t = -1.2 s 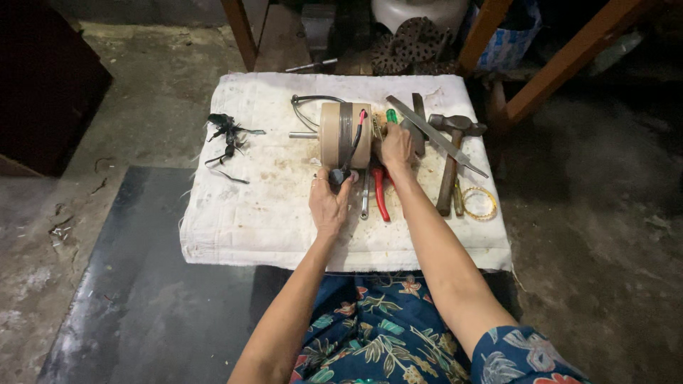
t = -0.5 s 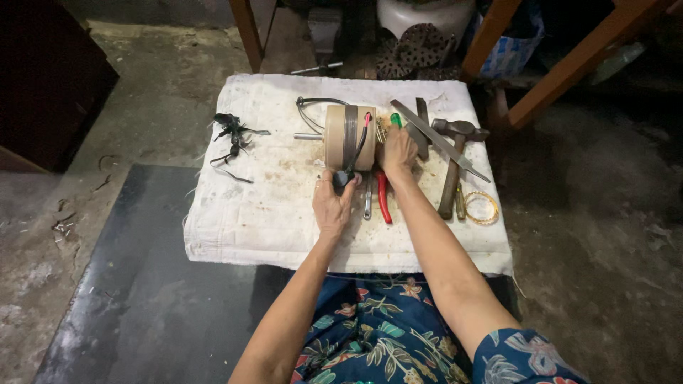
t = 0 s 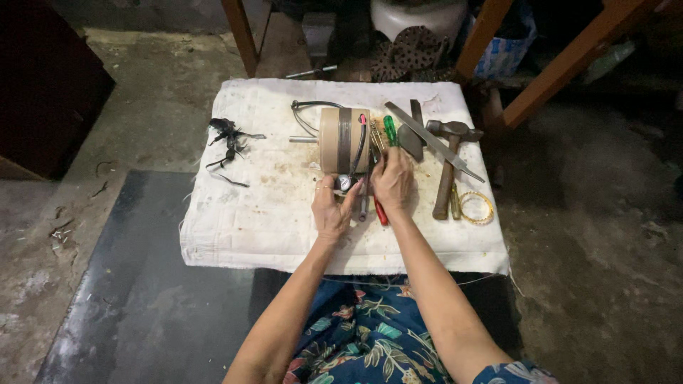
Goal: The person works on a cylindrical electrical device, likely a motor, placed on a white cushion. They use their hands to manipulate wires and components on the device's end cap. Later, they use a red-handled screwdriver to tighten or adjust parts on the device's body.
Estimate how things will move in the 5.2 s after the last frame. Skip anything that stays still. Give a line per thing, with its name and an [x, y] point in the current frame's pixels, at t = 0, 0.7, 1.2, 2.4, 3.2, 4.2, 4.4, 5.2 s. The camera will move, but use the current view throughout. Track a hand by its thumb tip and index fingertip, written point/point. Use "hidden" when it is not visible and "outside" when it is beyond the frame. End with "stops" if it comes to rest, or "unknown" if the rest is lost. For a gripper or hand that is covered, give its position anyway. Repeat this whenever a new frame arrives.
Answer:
black capacitor with wire lead: [344, 183] [416, 155] [414, 150] [403, 157] stops
left hand: [358, 183]/[341, 177] [432, 159]/[406, 154] [408, 151]/[395, 144] [340, 118]/[342, 116] [334, 123]/[339, 118] [332, 131]/[329, 119] [349, 153]/[328, 114] [338, 179]/[331, 113]
right hand: [381, 159]/[386, 154] [371, 180]/[380, 178] [396, 164]/[384, 157] [354, 166]/[376, 141] [369, 158]/[373, 146] [371, 157]/[374, 153] [372, 157]/[374, 155] [362, 160]/[373, 157]

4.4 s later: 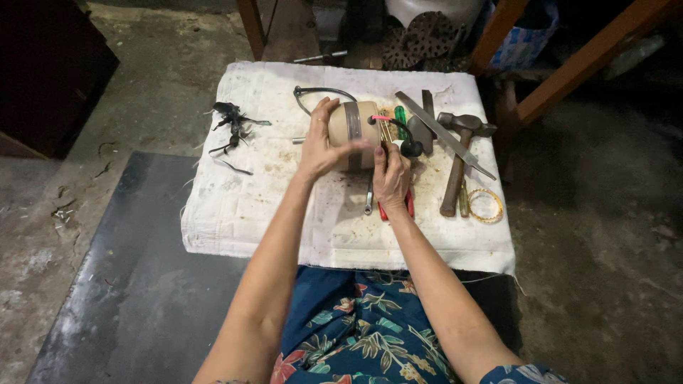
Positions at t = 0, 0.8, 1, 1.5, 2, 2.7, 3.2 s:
left hand: [356, 142]/[335, 101] [344, 168]/[339, 99] [340, 163]/[342, 100] [342, 165]/[343, 100] [340, 160]/[344, 99] [342, 174]/[342, 103] [340, 183]/[338, 102]
right hand: [380, 147]/[381, 145] [370, 150]/[381, 147] [370, 150]/[380, 150] [372, 149]/[381, 148] [374, 148]/[381, 149] [371, 91]/[375, 88] [349, 101]/[352, 105]

